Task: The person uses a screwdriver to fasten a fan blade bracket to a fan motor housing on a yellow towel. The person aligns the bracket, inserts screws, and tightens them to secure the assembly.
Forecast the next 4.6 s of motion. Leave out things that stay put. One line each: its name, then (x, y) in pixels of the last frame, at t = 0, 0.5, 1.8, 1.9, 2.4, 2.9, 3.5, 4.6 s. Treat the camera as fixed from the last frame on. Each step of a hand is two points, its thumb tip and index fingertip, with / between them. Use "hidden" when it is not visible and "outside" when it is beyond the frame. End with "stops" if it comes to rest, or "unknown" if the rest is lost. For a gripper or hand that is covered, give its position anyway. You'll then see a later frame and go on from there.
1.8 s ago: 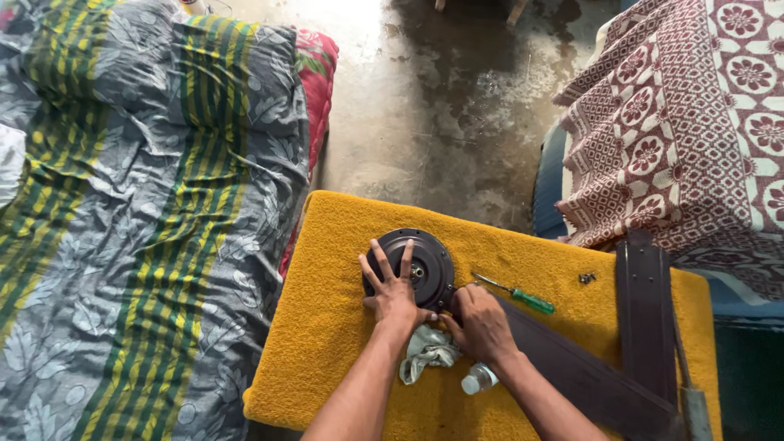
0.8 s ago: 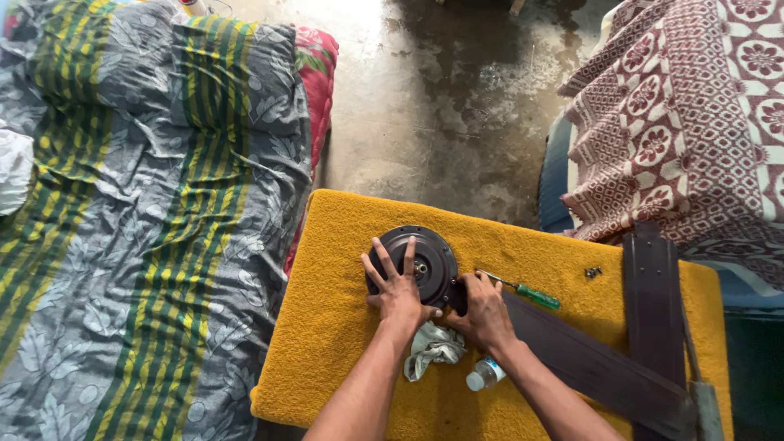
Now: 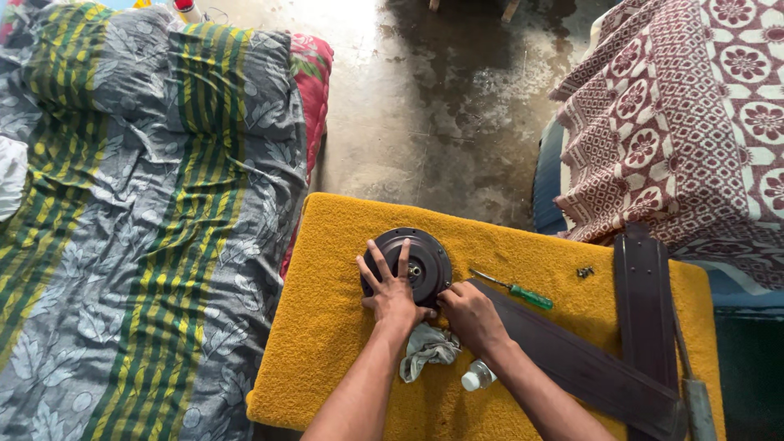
green-handled screwdriver: (513, 289) (513, 289) (511, 283) (505, 286) (481, 305) (473, 298) (463, 295) (460, 294)
left hand: (432, 315)/(406, 238) (428, 313)/(408, 241) (448, 311)/(434, 301) (447, 306)/(435, 299) (444, 308)/(433, 300) (440, 305)/(435, 298) stops
right hand: (447, 309)/(442, 299) (442, 305)/(450, 302) (518, 290)/(519, 277) (513, 297)/(517, 286) (496, 310)/(485, 298) (487, 299)/(474, 290) (481, 298)/(465, 288) (469, 298)/(472, 295)

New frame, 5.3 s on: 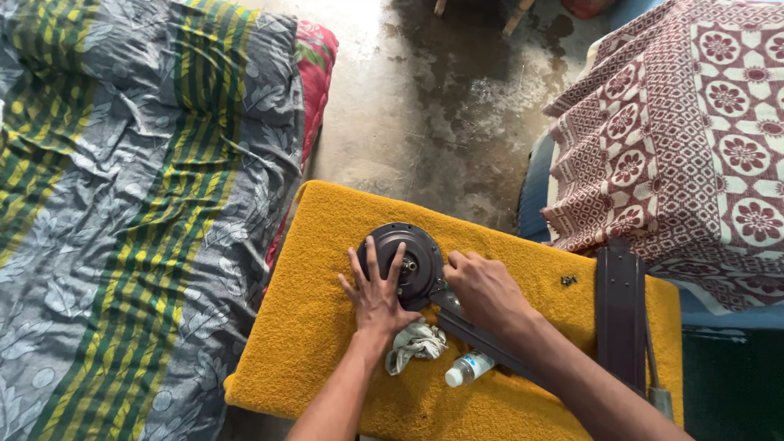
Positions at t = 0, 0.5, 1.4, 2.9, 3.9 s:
right hand: (465, 289)/(455, 276) (457, 282)/(458, 282) (461, 277)/(473, 279) (448, 275)/(449, 276) (459, 277)/(455, 272)

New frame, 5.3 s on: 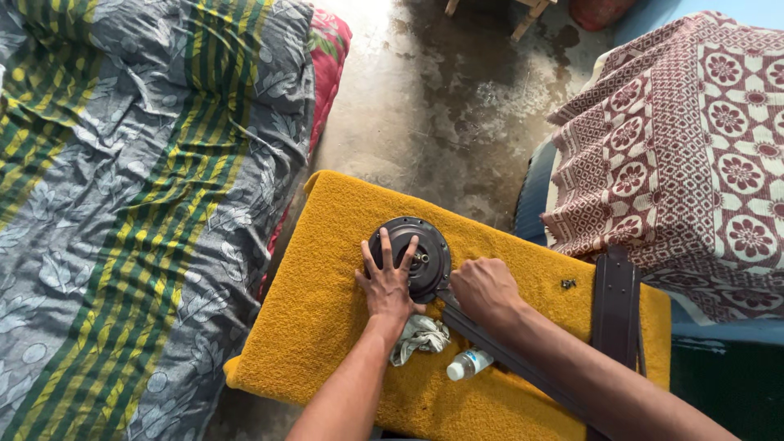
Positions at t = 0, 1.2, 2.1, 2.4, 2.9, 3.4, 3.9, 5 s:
green-handled screwdriver: hidden hidden hidden hidden (456, 296) (465, 297) stops
left hand: (421, 311)/(417, 237) (430, 297)/(416, 238) (431, 298)/(417, 238) (432, 298)/(416, 239) (433, 301)/(417, 238) stops
right hand: (466, 286)/(471, 292) (469, 287)/(464, 277) (481, 296)/(483, 300) (460, 289)/(465, 289) (470, 301)/(477, 295) (453, 311)/(467, 311) (482, 298)/(496, 298) (470, 300)/(483, 309)

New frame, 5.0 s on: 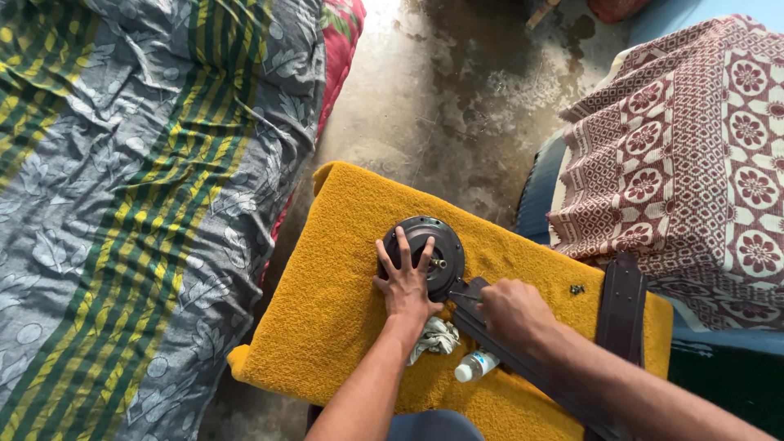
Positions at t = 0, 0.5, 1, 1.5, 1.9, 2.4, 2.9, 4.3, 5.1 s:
green-handled screwdriver: (479, 299) (475, 298) (483, 300) (474, 297) (471, 295) (466, 291) (475, 299) (460, 283) (509, 264)
right hand: (479, 305)/(492, 315) (485, 303)/(490, 307) (484, 304)/(495, 304) (474, 302)/(490, 302) (469, 312)/(479, 319) (482, 296)/(480, 295) (493, 304)/(492, 293) (442, 291)/(453, 287) (503, 273)/(504, 272)

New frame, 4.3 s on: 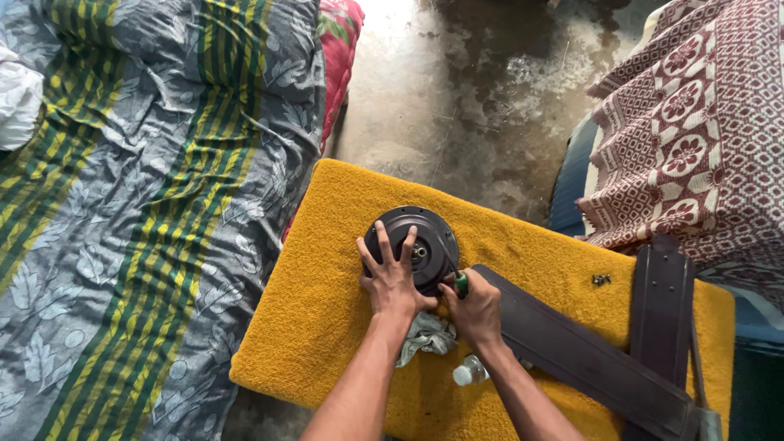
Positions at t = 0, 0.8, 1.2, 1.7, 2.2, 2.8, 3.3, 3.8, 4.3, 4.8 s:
green-handled screwdriver: (459, 278) (522, 255) (527, 266) (525, 280) (521, 279) (520, 278) (517, 280) (519, 279) (519, 282) (528, 277)
left hand: (432, 303)/(413, 229) (434, 306)/(415, 227) (437, 302)/(414, 230) (431, 239)/(403, 213) (430, 238)/(405, 213) (429, 239)/(408, 212) (427, 236)/(403, 212) stops
right hand: (440, 288)/(451, 283) (515, 266)/(517, 264) (521, 275)/(527, 269) (510, 284)/(528, 295) (510, 285)/(527, 295) (506, 284)/(524, 293) (507, 286)/(522, 296) (507, 283)/(522, 295) (506, 284)/(522, 296) (519, 280)/(535, 292)

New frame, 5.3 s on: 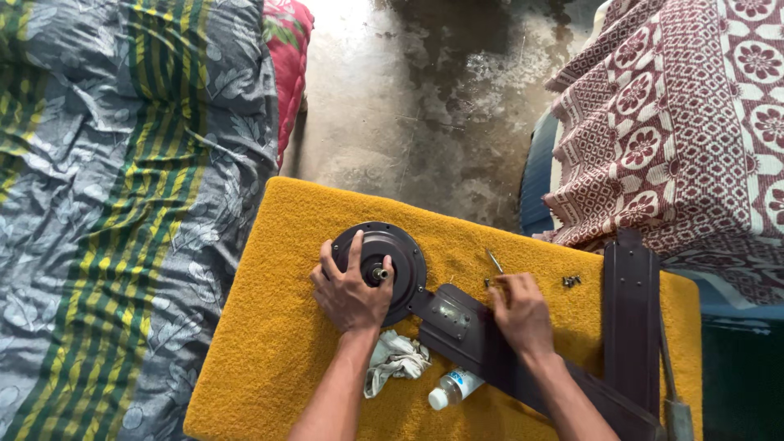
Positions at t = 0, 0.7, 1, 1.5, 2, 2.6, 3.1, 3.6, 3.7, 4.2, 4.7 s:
green-handled screwdriver: (503, 276) (514, 293) stops
small metal screw: (488, 283) (404, 300) (403, 303) hidden hidden hidden hidden hidden hidden hidden hidden
right hand: (496, 290)/(504, 279) (409, 308)/(405, 299) (408, 311)/(404, 303) (414, 311)/(417, 308) (415, 309)/(423, 312) (415, 309)/(421, 308) (396, 317)/(421, 308) (406, 312)/(404, 306) (409, 316)/(400, 310) (407, 318)/(416, 311) (405, 320)/(419, 317)

